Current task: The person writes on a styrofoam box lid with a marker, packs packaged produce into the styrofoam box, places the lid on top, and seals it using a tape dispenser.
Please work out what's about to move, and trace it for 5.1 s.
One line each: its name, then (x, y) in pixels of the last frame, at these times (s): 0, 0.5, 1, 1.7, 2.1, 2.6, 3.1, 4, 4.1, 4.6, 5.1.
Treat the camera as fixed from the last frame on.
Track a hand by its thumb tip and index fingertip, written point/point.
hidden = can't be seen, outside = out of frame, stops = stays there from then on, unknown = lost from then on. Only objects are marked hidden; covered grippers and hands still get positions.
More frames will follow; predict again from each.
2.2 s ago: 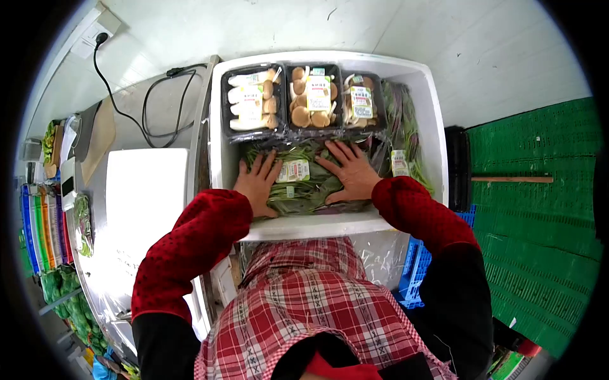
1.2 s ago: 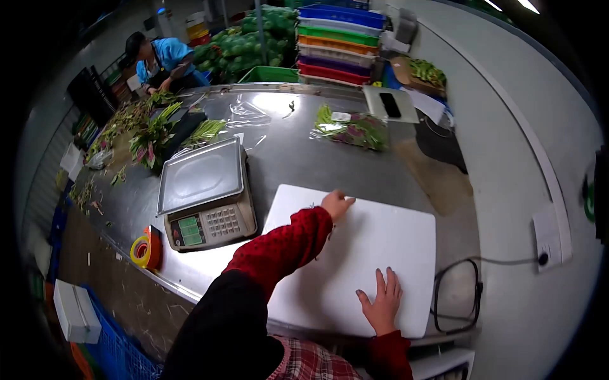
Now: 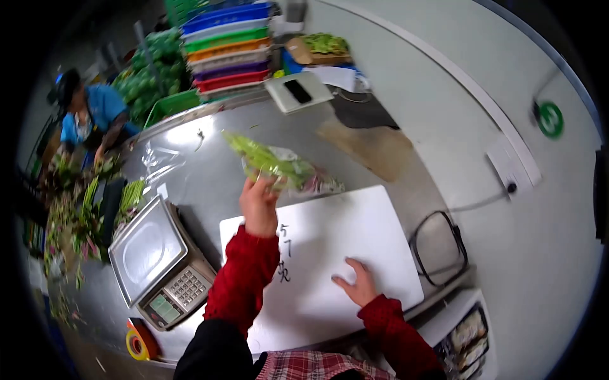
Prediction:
bag of red amaranth: (281, 169) (482, 328) outside outside outside outside (484, 376) outside outside outside outside
left hand: (269, 180)/(266, 171) (393, 338)/(401, 327) outside (437, 371)/(431, 370) (435, 366)/(430, 365) (434, 363)/(428, 362) (429, 364)/(424, 360) (435, 359)/(426, 357) (434, 359)/(426, 358) (429, 355)/(423, 355) (431, 355)/(424, 354)
right hand: (338, 277)/(345, 260) (480, 357)/(486, 343) outside outside outside outside outside outside outside outside/(454, 377) outside/(450, 378)

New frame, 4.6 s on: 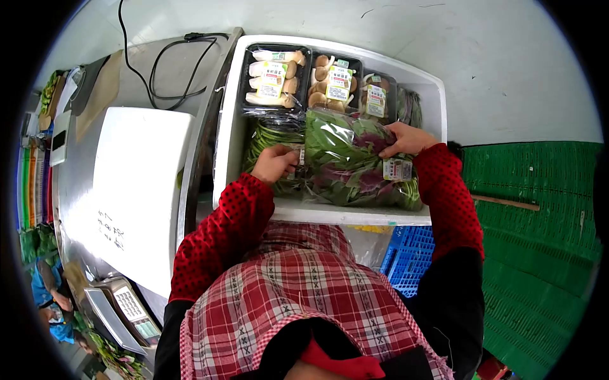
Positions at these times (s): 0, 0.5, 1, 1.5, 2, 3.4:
bag of red amaranth: (360, 161) (362, 164) (356, 163) (393, 134) (375, 166) hidden
left hand: (295, 152)/(296, 156) (298, 150)/(298, 154) (320, 175)/(313, 167) (332, 152)/(326, 130) (330, 141)/(335, 133) unknown
right hand: (381, 158)/(374, 143) (381, 158)/(374, 146) (382, 157)/(382, 142) (411, 169)/(412, 158) (376, 215)/(371, 216) unknown

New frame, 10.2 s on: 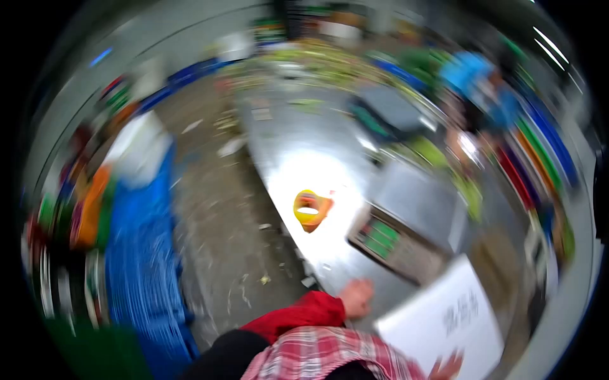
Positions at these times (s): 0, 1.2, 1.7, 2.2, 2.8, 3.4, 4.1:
white styrofoam lid: (445, 328) (468, 351) (455, 344) (441, 344) (437, 335) (448, 301) (448, 301)
left hand: (367, 306)/(371, 291) (362, 297)/(358, 282) (394, 321)/(398, 304) (373, 285)/(364, 276) (366, 339)/(390, 322) (375, 322)/(396, 309) (305, 281)/(310, 274)
right hand: (440, 360)/(456, 351) (428, 348)/(446, 340) outside outside outside (332, 329)/(336, 328) (328, 339)/(335, 336)

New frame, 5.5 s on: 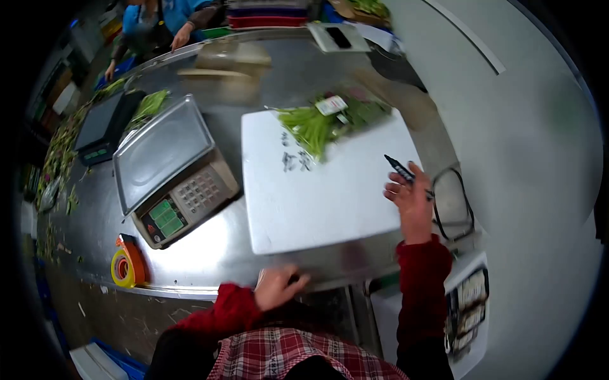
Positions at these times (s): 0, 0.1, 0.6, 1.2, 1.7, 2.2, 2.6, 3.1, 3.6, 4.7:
bag of red amaranth: (333, 119) (333, 119) (310, 93) (316, 99) stops
black marker: (407, 176) (374, 149) (331, 89) (347, 159) (344, 158) (334, 160) (340, 172) (335, 143) (318, 193) (303, 311)
black marker cap: (294, 278) (301, 231) (299, 210) (298, 211) (298, 211) (298, 211) (298, 211) (297, 211) (295, 212) (287, 315)
left hand: (307, 280)/(296, 278) (308, 228)/(297, 222) (303, 204)/(296, 201) (302, 202)/(297, 199) (301, 203)/(295, 202) (301, 203)/(295, 203) (302, 203)/(295, 203) (302, 202)/(294, 203) (303, 212)/(293, 213) (291, 318)/(287, 310)
right hand: (423, 175)/(408, 165) (379, 145)/(372, 141) (333, 82)/(327, 80) (336, 155)/(338, 154) (330, 153)/(336, 154) (321, 156)/(328, 156) (325, 169)/(332, 169) (323, 143)/(329, 146) (293, 198)/(300, 197) (293, 312)/(288, 303)

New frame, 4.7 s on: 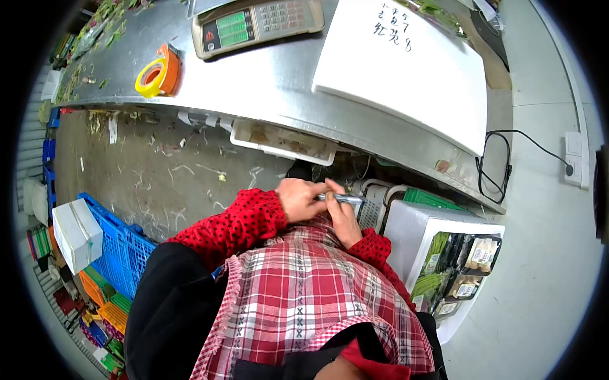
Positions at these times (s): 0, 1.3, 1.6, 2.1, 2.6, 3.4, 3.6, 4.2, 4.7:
bag of red amaranth: (436, 16) (422, 0) outside (552, 219) (490, 339) (441, 294) (437, 290) (427, 287) (425, 274)
black tray of white mushrooms: (481, 255) (481, 255) (481, 255) (481, 255) (481, 255) (481, 255) (481, 255) (493, 316) (477, 249)
left hand: (321, 202)/(320, 191) (375, 80)/(372, 57) (378, 54)/(375, 41) (454, 104)/(457, 122) (450, 337)/(452, 334) (436, 284)/(457, 273) (462, 271)/(470, 260) (446, 262)/(445, 245) (446, 256)/(437, 236)
right hand: (332, 194)/(325, 183) (453, 17)/(447, 29) outside (567, 233)/(559, 236) (495, 352)/(495, 340) (451, 292)/(455, 290) (478, 270)/(470, 273) (482, 333)/(475, 334) (470, 304)/(463, 309)

